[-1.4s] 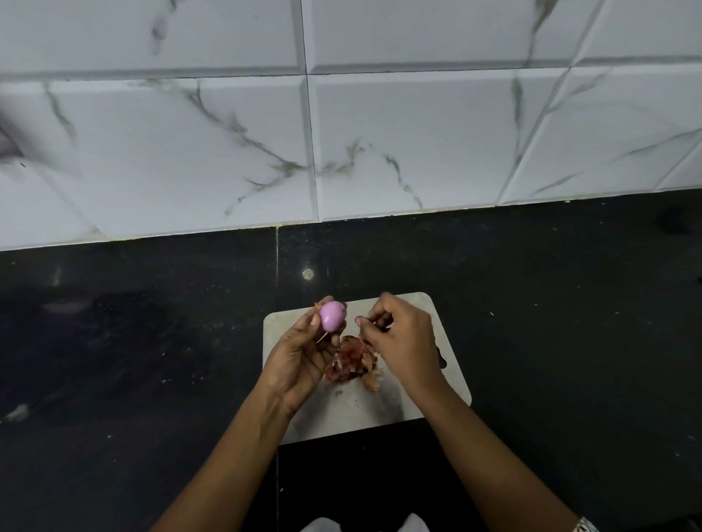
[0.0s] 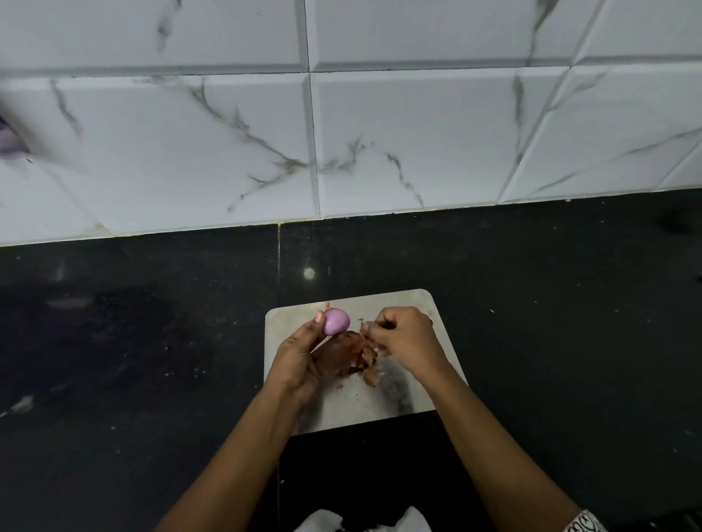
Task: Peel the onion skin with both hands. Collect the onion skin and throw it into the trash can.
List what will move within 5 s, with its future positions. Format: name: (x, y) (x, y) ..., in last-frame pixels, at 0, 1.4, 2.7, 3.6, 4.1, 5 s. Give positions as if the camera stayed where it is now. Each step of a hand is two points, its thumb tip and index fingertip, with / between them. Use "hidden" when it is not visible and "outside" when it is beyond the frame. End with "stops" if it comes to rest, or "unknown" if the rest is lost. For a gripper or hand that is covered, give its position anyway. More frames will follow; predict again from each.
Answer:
small purple onion: (336, 321) (402, 326) (480, 325) stops
reddish-brown onion skins: (349, 355) (349, 355) (344, 355) (331, 332) (307, 360) (283, 372)
left hand: (321, 315)/(335, 316) (389, 322)/(396, 313) (316, 373)/(319, 338) (318, 313)/(340, 299) (290, 340)/(306, 349) (282, 346)/(285, 361)
right hand: (364, 323)/(371, 338) (417, 327)/(402, 321) (358, 357)/(355, 318) (335, 327)/(332, 326) (358, 330)/(337, 316) (376, 404)/(362, 353)

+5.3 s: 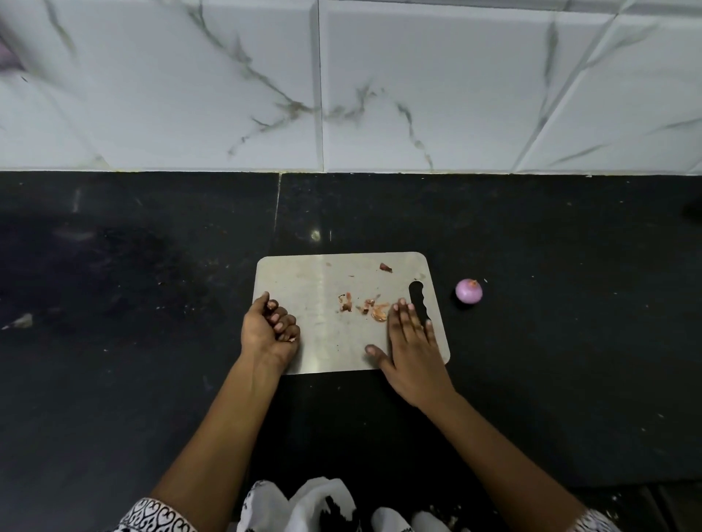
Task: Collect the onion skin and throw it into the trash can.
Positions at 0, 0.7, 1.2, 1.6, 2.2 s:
reddish-brown onion skins: (274, 319) (281, 322) (301, 319) (319, 321) (293, 315)
left hand: (272, 292)/(273, 306) (278, 293)/(280, 306) (295, 289)/(303, 302) (308, 289)/(331, 292) (276, 282)/(283, 296)
right hand: (370, 346)/(394, 302) (338, 300)/(334, 285) (370, 293)/(363, 284) (322, 320)/(315, 313) (365, 279)/(353, 265)

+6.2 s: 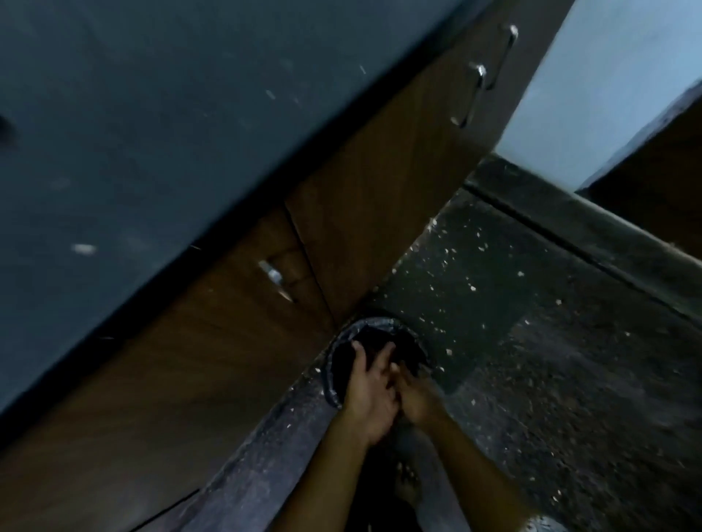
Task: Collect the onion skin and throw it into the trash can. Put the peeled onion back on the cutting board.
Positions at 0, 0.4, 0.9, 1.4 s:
left hand: (361, 338)/(391, 343) (60, 376)/(94, 362) outside outside
right hand: (387, 361)/(407, 355) (296, 338)/(294, 226) outside outside

